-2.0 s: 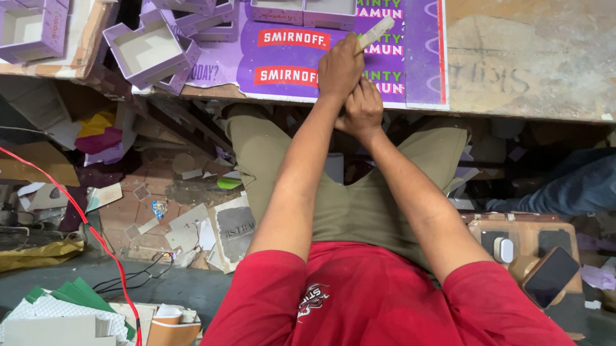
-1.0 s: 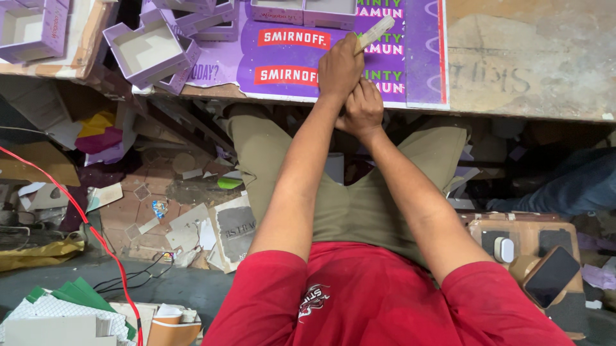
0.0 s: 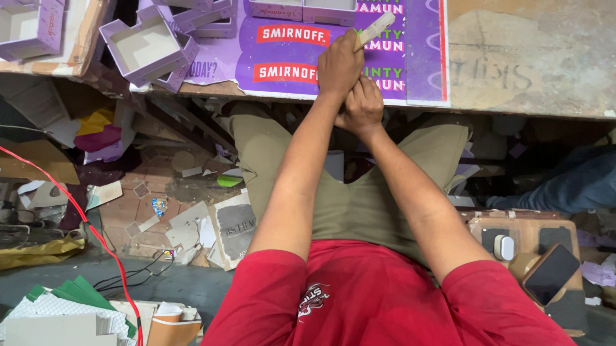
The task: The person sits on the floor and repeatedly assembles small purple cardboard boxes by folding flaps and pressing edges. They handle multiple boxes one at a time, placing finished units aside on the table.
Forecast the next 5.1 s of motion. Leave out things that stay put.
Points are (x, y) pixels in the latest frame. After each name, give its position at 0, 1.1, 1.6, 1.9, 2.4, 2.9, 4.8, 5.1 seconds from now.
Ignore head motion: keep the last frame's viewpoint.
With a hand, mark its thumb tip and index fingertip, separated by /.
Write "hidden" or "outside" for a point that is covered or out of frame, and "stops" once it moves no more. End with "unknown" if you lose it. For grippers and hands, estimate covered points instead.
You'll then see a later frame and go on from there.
flat pale folding tool: (369, 33) (368, 34) (368, 35) (367, 35) (368, 35) (368, 34) (365, 38) (370, 45)
left hand: (358, 44)/(353, 44) (358, 43)/(354, 46) (357, 45)/(352, 47) (357, 45)/(353, 44) (357, 44)/(354, 43) (357, 44)/(354, 46) (357, 48)/(352, 41) (373, 53)/(361, 46)

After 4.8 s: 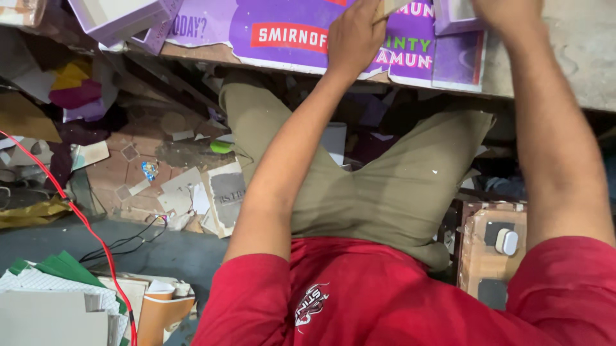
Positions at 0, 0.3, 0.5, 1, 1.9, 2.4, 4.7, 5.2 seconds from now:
flat pale folding tool: (393, 5) (398, 15) (396, 22) (357, 61) hidden hidden hidden hidden
small purple cardboard box: hidden (472, 8) (468, 5) (394, 47) (372, 46) (341, 38) hidden hidden
left hand: (382, 17)/(377, 8) (400, 26)/(387, 14) (410, 35)/(382, 35) (352, 76)/(348, 65) (346, 84)/(366, 56) (306, 50)/(313, 36) (328, 75)/(341, 49) (323, 69)/(326, 62)

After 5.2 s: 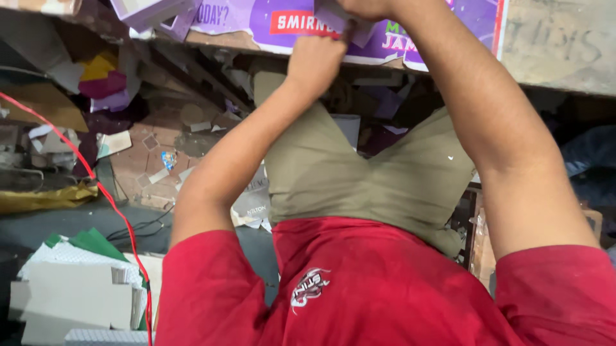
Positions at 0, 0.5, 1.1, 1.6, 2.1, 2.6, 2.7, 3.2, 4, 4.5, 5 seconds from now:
flat pale folding tool: hidden hidden hidden (321, 25) (322, 27) hidden hidden hidden (356, 66) (334, 19) (335, 32)
small purple cardboard box: hidden (350, 20) (369, 29) (374, 16) (368, 12) (366, 21) stops
left hand: (333, 51)/(337, 45) (349, 72)/(354, 45) (301, 32)/outside (324, 32)/outside (332, 41)/(327, 21) (315, 18)/outside (320, 23)/outside (317, 17)/outside (347, 68)/(359, 49) (335, 24)/(348, 2) (325, 40)/(340, 16)

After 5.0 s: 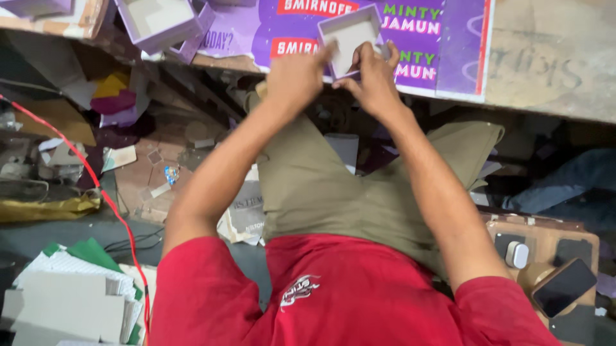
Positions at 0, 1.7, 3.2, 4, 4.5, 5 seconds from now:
flat pale folding tool: (327, 54) hidden (294, 36) (307, 35) (345, 53) (339, 59)
small purple cardboard box: (353, 41) (356, 52) (284, 12) (267, 4) (275, 10) (275, 10)
small purple cardboard box: hidden hidden hidden (447, 14) (387, 40) (392, 33)
left hand: (318, 60)/(331, 39) (331, 11)/outside (308, 39)/(287, 2) (327, 43)/outside (356, 59)/(350, 57) (356, 62)/(346, 55)
right hand: (330, 84)/(355, 58) (369, 72)/(360, 59) (480, 11)/(509, 9) outside/(454, 17) (402, 41)/(409, 23) (414, 36)/(421, 3)

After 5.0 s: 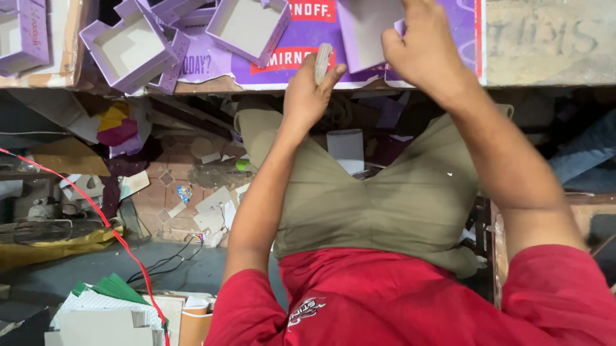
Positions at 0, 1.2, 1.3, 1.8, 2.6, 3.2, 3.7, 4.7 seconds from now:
flat pale folding tool: (321, 65) hidden hidden (323, 64) (338, 43) (341, 52) (350, 56) (361, 75)
small purple cardboard box: (371, 31) (359, 50) (358, 43) (378, 8) (355, 36) (355, 38) stops
left hand: (338, 66)/(328, 59) (325, 55)/(331, 32) (329, 59)/(336, 34) (315, 73)/(314, 60) (323, 67)/(333, 35) (335, 61)/(340, 35) (333, 70)/(343, 43) (352, 79)/(358, 57)
right hand: (395, 30)/outside (357, 30)/(361, 23) (360, 24)/(366, 21) (382, 36)/(390, 2) (351, 79)/(378, 52) (352, 78)/(378, 48) stops

